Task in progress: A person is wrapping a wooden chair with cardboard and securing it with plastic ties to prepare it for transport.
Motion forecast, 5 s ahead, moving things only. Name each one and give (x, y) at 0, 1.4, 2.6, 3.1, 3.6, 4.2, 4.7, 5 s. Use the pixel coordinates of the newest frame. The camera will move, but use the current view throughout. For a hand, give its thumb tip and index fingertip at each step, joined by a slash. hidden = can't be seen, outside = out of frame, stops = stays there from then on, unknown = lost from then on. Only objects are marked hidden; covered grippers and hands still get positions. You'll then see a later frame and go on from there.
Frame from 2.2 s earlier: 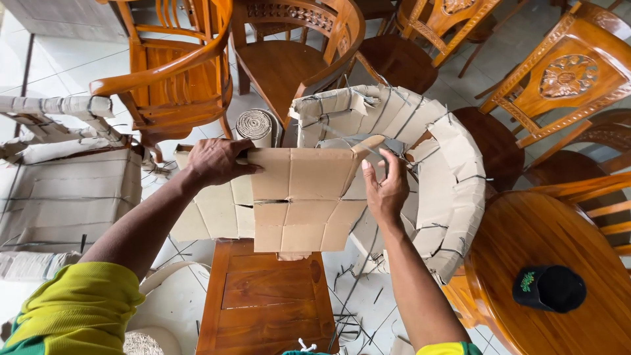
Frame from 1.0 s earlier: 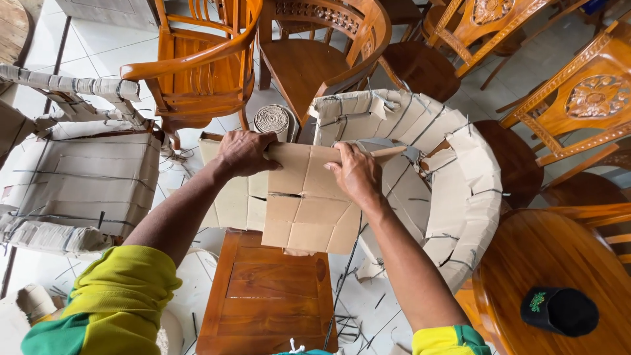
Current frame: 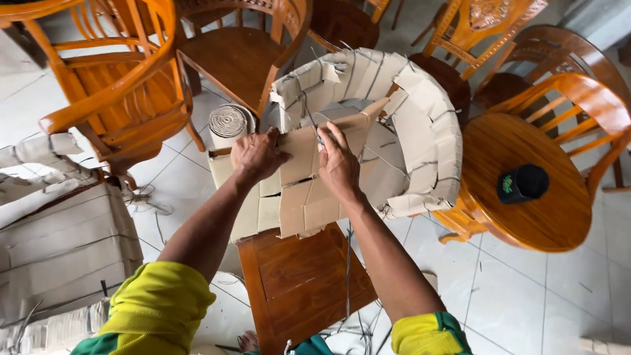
brown folded cardboard sheet: (315, 176) (306, 138) (306, 78) (309, 83) (303, 80) (305, 76) (309, 80) (320, 79)
long dark plastic tie: (345, 237) (301, 162) (307, 150) (307, 157) (304, 141) (303, 150) (291, 150) (292, 161)
left hand: (285, 160)/(275, 145) (268, 133)/(271, 143) (247, 134)/(260, 125) (258, 120)/(238, 132) (250, 113)/(231, 133) (256, 121)/(249, 138) (251, 124)/(242, 139) (254, 142)/(245, 146)
right hand: (322, 149)/(318, 131) (282, 133)/(284, 121) (259, 146)/(288, 129) (262, 149)/(293, 133) (282, 125)/(296, 114) (280, 125)/(297, 127) (272, 114)/(298, 126) (277, 115)/(305, 133)

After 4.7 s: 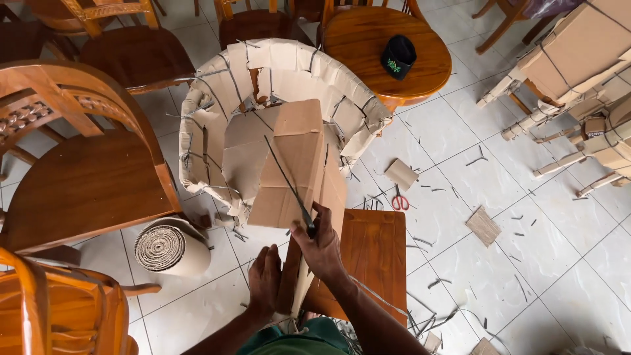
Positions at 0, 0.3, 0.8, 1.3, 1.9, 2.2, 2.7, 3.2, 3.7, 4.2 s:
brown folded cardboard sheet: (296, 170) (297, 163) (296, 161) (293, 156) (290, 168) stops
long dark plastic tie: (307, 219) (310, 216) (304, 210) (305, 193) (308, 155) (312, 156) (324, 143) (325, 125) (247, 138) (268, 186)
left hand: (272, 249)/(279, 266) (293, 255)/(289, 267) (283, 255)/(287, 263) (269, 259)/(274, 262) (252, 154)/(252, 129) (300, 137)/(309, 142) (311, 91)/(305, 97) (300, 83)/(302, 98) (259, 138)/(259, 157) (262, 187)/(259, 206)
right hand: (293, 226)/(311, 203) (296, 221)/(316, 200) (290, 212)/(309, 194) (314, 194)/(315, 187) (321, 162)/(315, 172) (320, 164)/(316, 174) (323, 167)/(320, 173) (331, 141)/(329, 148) (329, 167)/(327, 175) (330, 242)/(327, 251)

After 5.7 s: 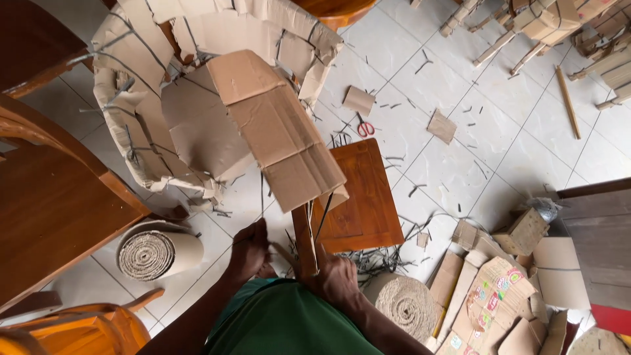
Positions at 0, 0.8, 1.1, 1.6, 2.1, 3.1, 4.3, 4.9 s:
long dark plastic tie: (262, 202) (284, 226) (284, 232) (276, 244) (274, 244) (262, 231) stops
left hand: (262, 222)/(268, 237) (293, 243)/(306, 258) (292, 251)/(302, 253) (288, 260)/(288, 270) (281, 247)/(280, 275) (274, 253)/(272, 235) (273, 248)/(283, 252) (276, 250)/(272, 242)
right hand: (296, 262)/(309, 244) (313, 282)/(319, 263) (307, 288)/(315, 281) (298, 307)/(297, 288) (289, 314)/(287, 304) (257, 276)/(258, 262) (251, 289)/(245, 278) (264, 289)/(248, 279)

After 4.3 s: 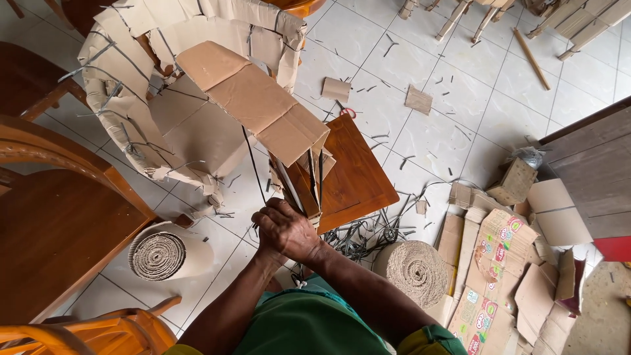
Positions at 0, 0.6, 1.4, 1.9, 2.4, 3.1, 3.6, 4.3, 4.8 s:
long dark plastic tie: (261, 192) (263, 191) (273, 197) (283, 195) (289, 204) (309, 226) (329, 239) (337, 228) (330, 233)
left hand: (278, 211)/(288, 211) (281, 216)/(276, 209) (294, 218)/(290, 205) (271, 196)/(296, 204) (307, 200)/(270, 187) (295, 218)/(296, 207) (332, 233)/(329, 237) (333, 233)/(334, 240) (328, 242)/(332, 247)
right hand: (261, 224)/(254, 218) (271, 215)/(257, 212) (292, 229)/(284, 236) (304, 236)/(297, 241) (313, 234)/(305, 243) (337, 233)/(332, 236) (341, 230)/(337, 232) (352, 210)/(344, 208) (334, 207)/(332, 210)

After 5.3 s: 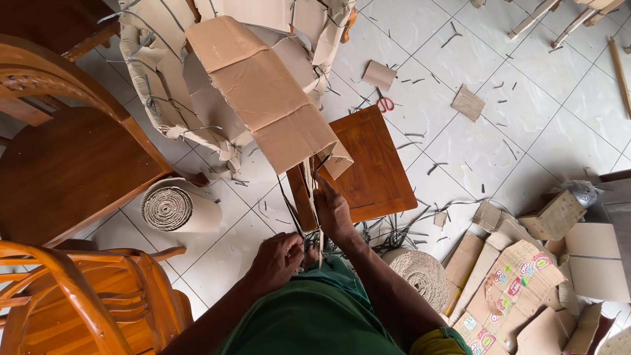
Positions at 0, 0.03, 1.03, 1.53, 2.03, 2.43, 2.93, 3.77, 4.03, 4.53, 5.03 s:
long dark plastic tie: (304, 232) (303, 231) (316, 235) (309, 239) (319, 244) (319, 245) (321, 246) (320, 240) stops
left hand: (299, 252)/(298, 251) (299, 253)/(298, 253) (316, 258)/(315, 258) (313, 255)/(310, 264) (326, 256)/(328, 264) (329, 264)/(324, 268) (318, 251)/(316, 246) (317, 243)/(324, 251) (317, 242)/(326, 248) (316, 245)/(322, 243) (315, 245)/(316, 239)
right hand: (317, 194)/(315, 175) (318, 194)/(315, 174) (318, 256)/(318, 255) (319, 280)/(310, 274) (318, 244)/(318, 255) (321, 245)/(325, 254) (323, 264)/(325, 276) (335, 246)/(325, 243) (334, 246)/(321, 242) (337, 249)/(326, 238) (338, 253)/(328, 238)

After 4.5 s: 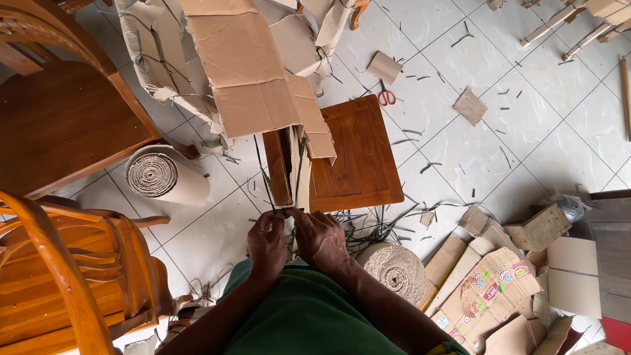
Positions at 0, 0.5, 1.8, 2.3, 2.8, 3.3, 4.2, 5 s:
right hand: (299, 221)/(288, 209) (300, 226)/(290, 209) (290, 222)/(283, 214) (290, 220)/(295, 220) (296, 198)/(287, 183) (295, 185)/(289, 187) (291, 226)/(293, 220) (297, 229)/(295, 225)

